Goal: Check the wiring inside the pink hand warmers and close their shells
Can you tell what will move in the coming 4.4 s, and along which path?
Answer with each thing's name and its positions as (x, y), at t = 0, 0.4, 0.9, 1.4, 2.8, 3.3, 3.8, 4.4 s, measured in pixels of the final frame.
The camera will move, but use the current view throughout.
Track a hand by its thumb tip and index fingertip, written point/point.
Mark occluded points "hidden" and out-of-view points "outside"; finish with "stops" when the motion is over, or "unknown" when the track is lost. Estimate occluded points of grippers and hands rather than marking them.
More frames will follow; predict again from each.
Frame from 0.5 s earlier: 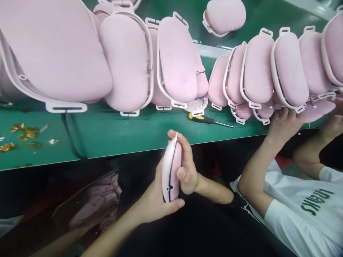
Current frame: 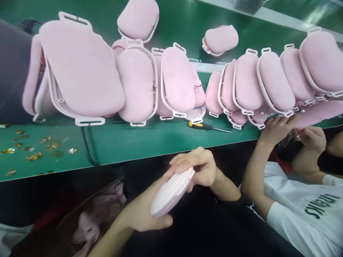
pink hand warmer: (173, 192) (130, 174) (162, 141) (167, 135) (174, 145) (166, 140) (170, 138) (179, 141)
right hand: (181, 198)/(166, 177) (176, 173)/(175, 147) (175, 144)/(167, 140) (176, 140)/(175, 133) (161, 153)/(158, 147) (177, 148)/(177, 132) (178, 145)/(175, 139) (192, 143)/(188, 132)

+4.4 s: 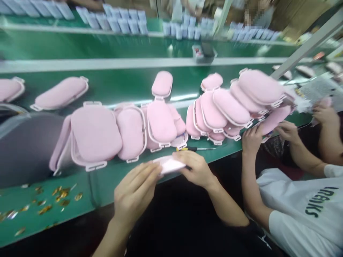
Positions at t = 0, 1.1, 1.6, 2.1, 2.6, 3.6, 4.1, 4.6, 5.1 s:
pink hand warmer: (168, 165) (203, 78) stops
pink hand warmer: (162, 84) (157, 74) outside (148, 172) (151, 199) (158, 192) (158, 194) (158, 190) (157, 193)
right hand: (176, 164)/(169, 156) (165, 94)/(160, 87) (130, 82)/(115, 22) unknown

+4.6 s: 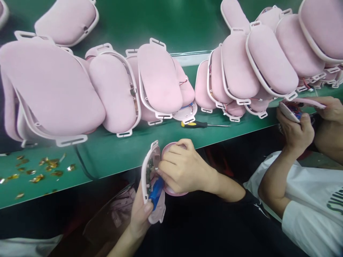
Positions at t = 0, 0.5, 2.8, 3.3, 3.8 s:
right hand: (159, 167)/(166, 171) (157, 169)/(166, 173) (157, 170)/(151, 172) (158, 166)/(157, 168) (157, 163)/(160, 169)

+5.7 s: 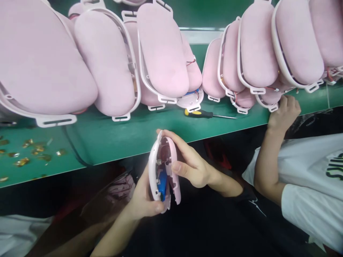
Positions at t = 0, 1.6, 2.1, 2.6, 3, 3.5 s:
pink hand warmer: (163, 170) (159, 140) (143, 159) (138, 176) (129, 178) (147, 151)
left hand: (163, 205)/(168, 157) (149, 149)/(154, 141) (150, 175)/(135, 159) (146, 173)/(135, 176) (125, 185)/(128, 188) (139, 159)/(139, 154)
right hand: (170, 172)/(160, 130) (170, 143)/(160, 137) (163, 169)/(156, 142) (147, 183)/(141, 162) (133, 184)/(126, 172) (149, 170)/(145, 155)

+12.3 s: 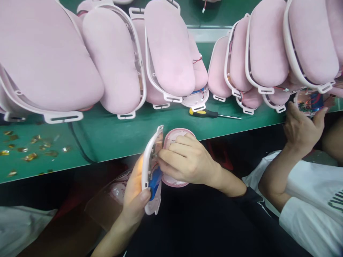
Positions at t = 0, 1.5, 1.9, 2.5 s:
right hand: (158, 156)/(162, 158) (172, 166)/(175, 168) (159, 158)/(160, 153) (160, 153)/(160, 158)

